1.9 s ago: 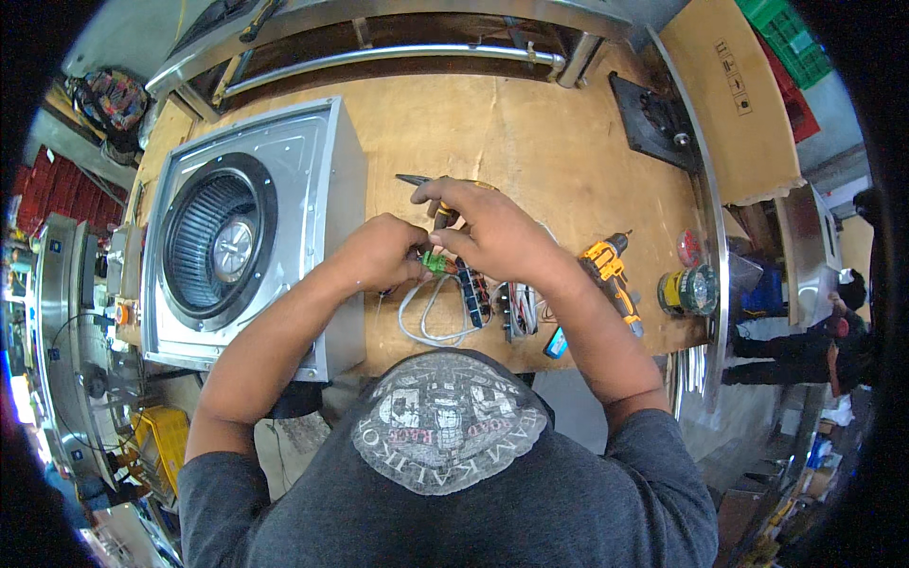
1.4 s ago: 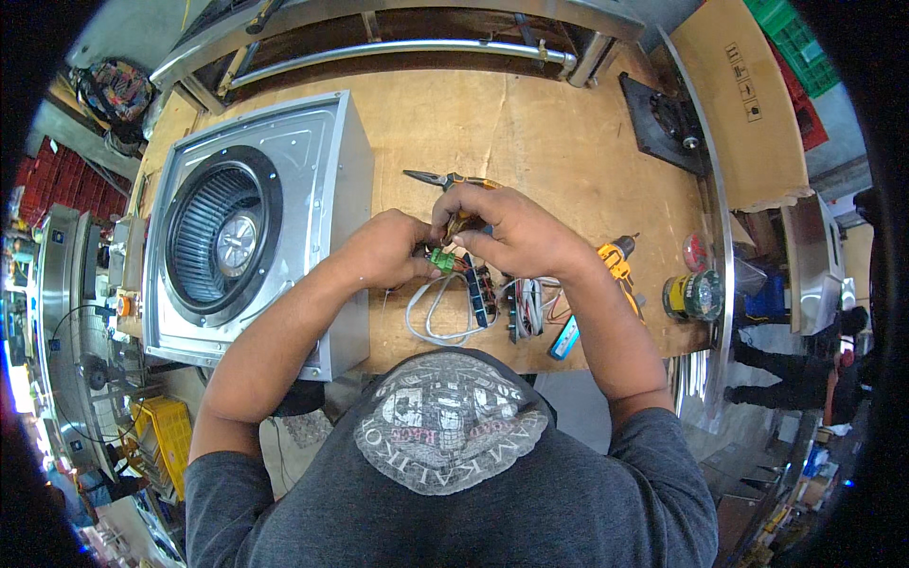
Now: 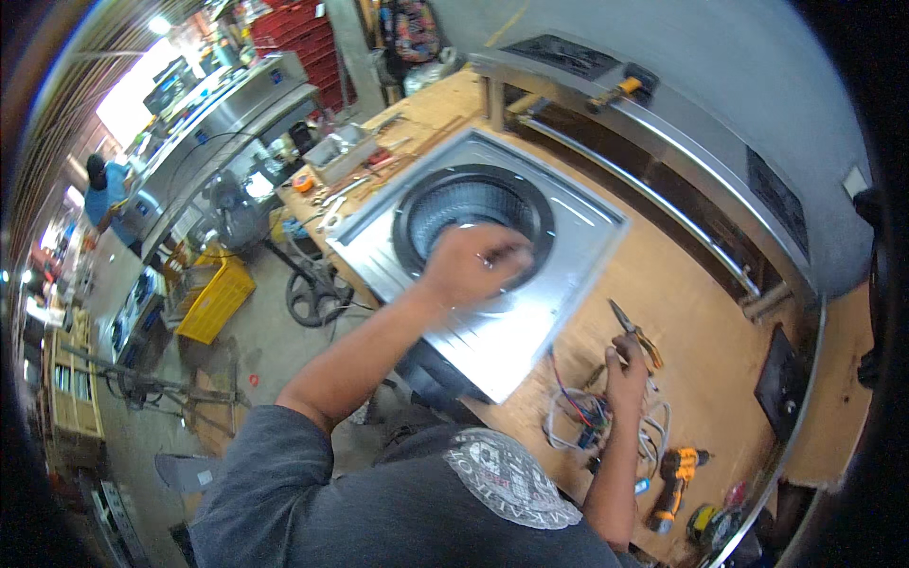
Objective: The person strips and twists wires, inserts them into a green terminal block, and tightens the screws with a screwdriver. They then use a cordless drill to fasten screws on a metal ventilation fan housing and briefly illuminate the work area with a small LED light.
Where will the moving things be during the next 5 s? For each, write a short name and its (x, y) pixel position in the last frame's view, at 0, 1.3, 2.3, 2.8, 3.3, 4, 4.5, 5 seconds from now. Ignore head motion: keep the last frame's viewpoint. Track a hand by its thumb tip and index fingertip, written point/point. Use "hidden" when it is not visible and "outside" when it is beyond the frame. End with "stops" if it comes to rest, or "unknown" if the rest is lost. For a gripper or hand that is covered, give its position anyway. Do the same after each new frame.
metal ventilation fan housing: (476, 263) (494, 268) (490, 295) (493, 308) (482, 263) (508, 272) (521, 280) (513, 276)
black power plug: hidden (452, 226) hidden hidden hidden hidden (437, 228) (419, 221)
left hand: (513, 263)/(514, 247) (448, 231)/(454, 233) (523, 168)/(529, 187) (490, 166)/(495, 182) (431, 173)/(436, 185) (431, 213)/(430, 219) (455, 237)/(455, 235) (431, 231)/(440, 228)
right hand: (609, 350)/(615, 340) (571, 292)/(589, 281) (604, 356)/(613, 377) (562, 466)/(570, 464) (611, 367)/(604, 349) (667, 310)/(654, 305) (663, 367)/(664, 373) (590, 410)/(614, 403)

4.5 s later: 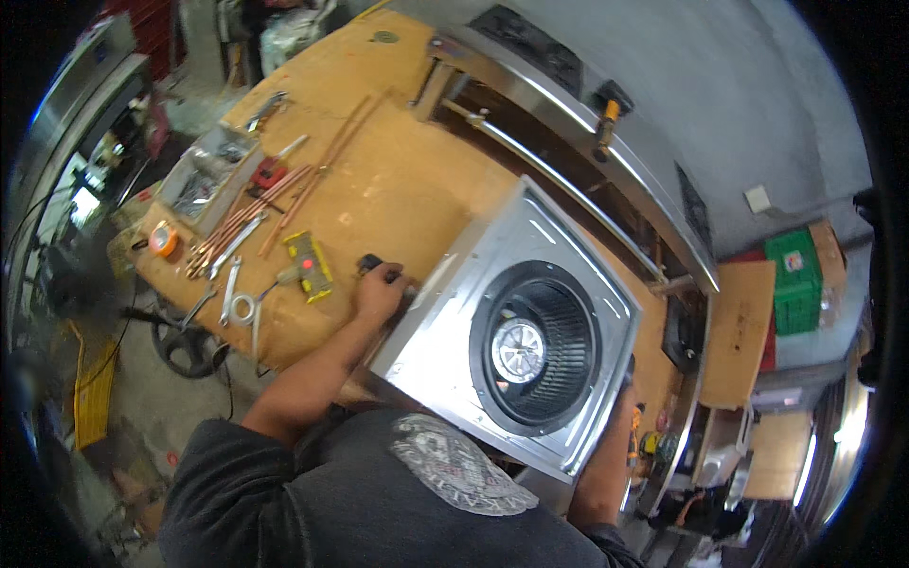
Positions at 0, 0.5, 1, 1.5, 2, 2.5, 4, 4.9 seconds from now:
green terminal block: hidden hidden hidden (625, 344) (673, 355) (621, 282) (637, 287) (637, 287)
blue push-button switch panel with grey cable: hidden hidden (610, 387) (713, 368) (768, 388) (789, 255) (661, 425) hidden
small blue rectangular LED light: (604, 447) (604, 447) (604, 447) hidden hidden hidden (579, 425) hidden
black power plug: (372, 266) (344, 256) hidden hidden hidden hidden hidden (361, 274)
left hand: (403, 278)/(396, 269) (355, 264)/(361, 254) (323, 237)/(329, 226) (336, 207)/(338, 193) (397, 234)/(386, 213) (410, 245)/(395, 216) (404, 249)/(390, 226) (318, 296)/(296, 254)
right hand: (616, 364)/(612, 363) (556, 401)/(568, 387) (589, 377)/(595, 376) (706, 342)/(699, 348) (785, 384)/(781, 380) (779, 231)/(775, 235) (649, 409)/(650, 407) (650, 368)/(655, 359)

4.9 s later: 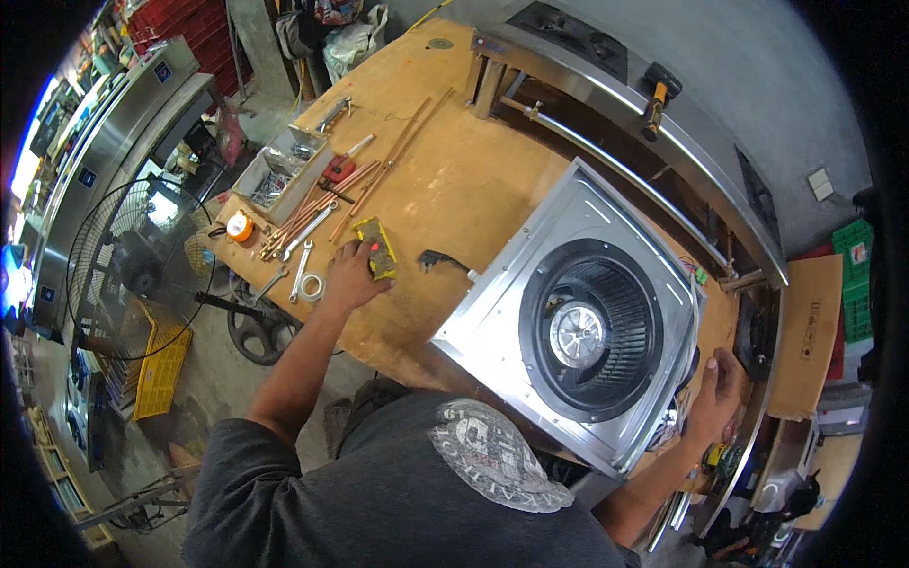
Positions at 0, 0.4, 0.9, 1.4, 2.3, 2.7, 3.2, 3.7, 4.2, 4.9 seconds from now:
black power plug: (430, 260) (430, 260) (439, 262) (457, 255) (449, 250) (443, 251) (441, 249) (439, 255) stops
yellow power strip: (374, 248) (376, 251) (388, 281) (404, 293) (410, 274) stops
left hand: (388, 279)/(369, 240) (384, 262)/(349, 233) (391, 282)/(372, 262) (403, 304)/(408, 271) (413, 281)/(416, 251) (408, 277)/(415, 249) (407, 275)/(415, 247) (411, 281)/(411, 257) stops
right hand: (711, 362)/(718, 354) (541, 292)/(548, 270) (449, 264)/(454, 261) (472, 264)/(471, 258) (460, 251)/(455, 245) (455, 250)/(449, 243) (454, 251)/(450, 245) (450, 257)/(445, 248) stops

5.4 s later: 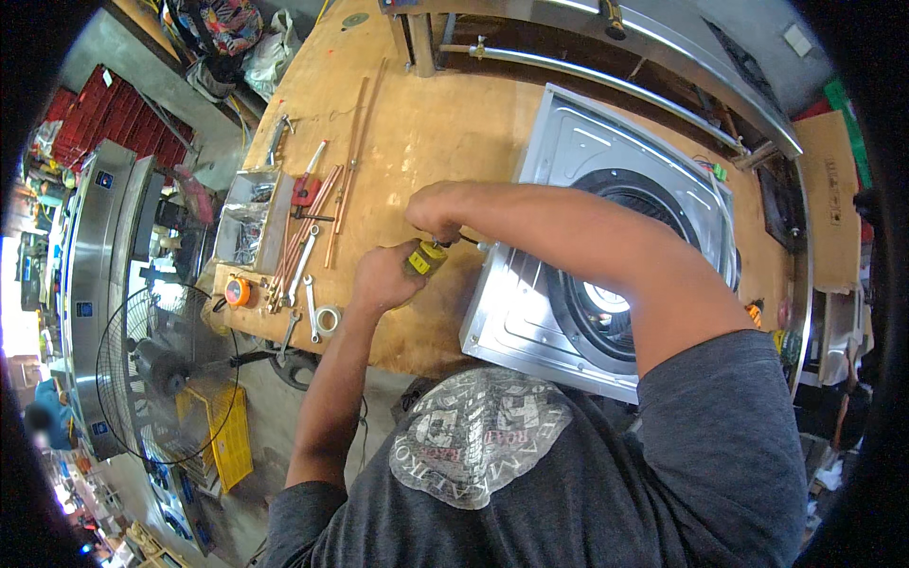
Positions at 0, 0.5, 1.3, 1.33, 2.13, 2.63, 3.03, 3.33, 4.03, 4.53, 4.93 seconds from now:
yellow power strip: (420, 264) (416, 262) (424, 265) (424, 265) (429, 257) (428, 257) (368, 265) (411, 258) (427, 263) (412, 268) (417, 259)
left hand: (422, 277)/(419, 244) (419, 278)/(416, 244) (426, 279)/(419, 253) (425, 279)/(419, 253) (422, 274)/(418, 253) (420, 280)/(417, 256) (357, 255)/(354, 257) (385, 252)/(372, 257) (436, 284)/(421, 253) (396, 281)/(392, 271) (405, 286)/(403, 262)
right hand: (454, 237)/(444, 232) (454, 241)/(444, 234) (462, 251)/(454, 250) (460, 251)/(453, 250) (466, 247)/(458, 243) (465, 249)/(458, 245) (476, 237)/(473, 232) (475, 234)/(469, 229) (468, 243)/(469, 230) (473, 244)/(469, 233) (460, 246)/(453, 237)

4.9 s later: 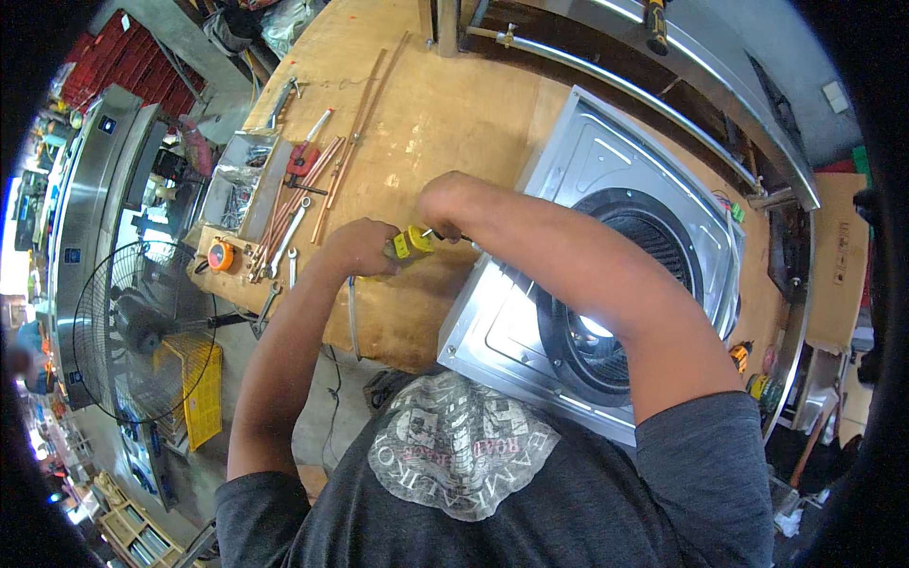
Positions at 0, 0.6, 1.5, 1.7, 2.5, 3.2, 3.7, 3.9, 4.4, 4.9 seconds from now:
blue push-button switch panel with grey cable: hidden hidden (698, 352) (698, 352) (698, 352) (690, 365) (699, 393) (730, 403) (749, 399) (751, 379)
left hand: (392, 272)/(393, 246) (409, 269)/(403, 245) (431, 253)/(427, 231) (514, 300)/(508, 280) (653, 364)/(649, 350) (657, 357)/(653, 343) (657, 359)/(654, 344) (695, 398)/(701, 381) (735, 354)/(730, 340) (735, 319)/(726, 315)
right hand: (455, 239)/(449, 228) (457, 242)/(449, 232) (762, 318)/(765, 313) (688, 373)/(691, 370) (696, 322)/(691, 314) (689, 334)/(685, 342) (691, 371)/(690, 360) (718, 370)/(720, 365) (746, 351)/(744, 342) (719, 370)/(718, 363)

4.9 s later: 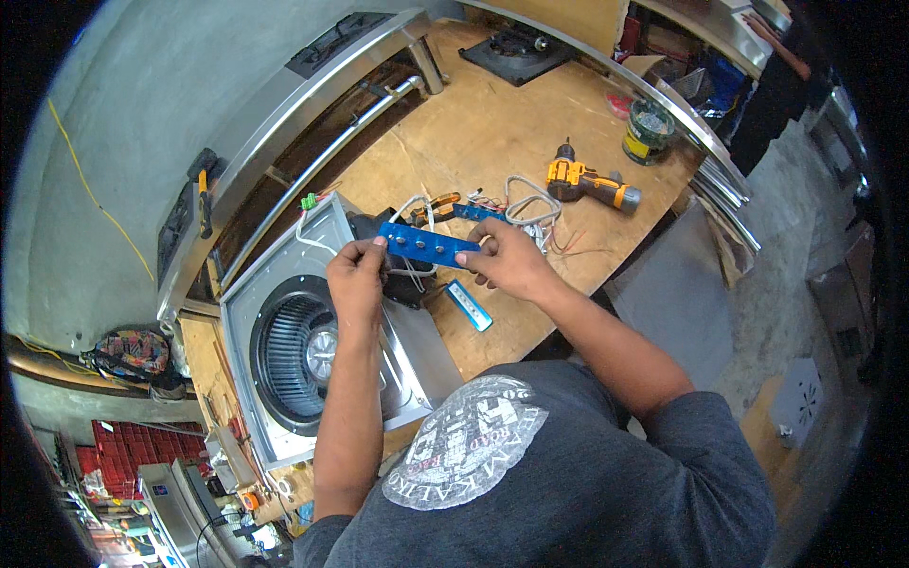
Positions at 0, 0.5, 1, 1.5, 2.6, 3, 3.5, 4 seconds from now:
blue push-button switch panel with grey cable: (428, 246) (451, 209) (452, 243) (445, 258) (448, 257) (447, 261) (451, 264) (466, 272)
left hand: (381, 240)/(382, 245) (432, 252)/(416, 257) (459, 276)/(440, 268) (455, 285)/(443, 270) (459, 277)/(436, 264) (460, 272)/(436, 262) (464, 277)/(445, 255) (469, 286)/(456, 265)
right hand: (459, 260)/(472, 248) (487, 234)/(493, 225) (468, 287)/(471, 289) (495, 219)/(501, 218) (477, 251)/(506, 221) (485, 252)/(507, 223) (504, 246)/(513, 222) (520, 247)/(529, 239)

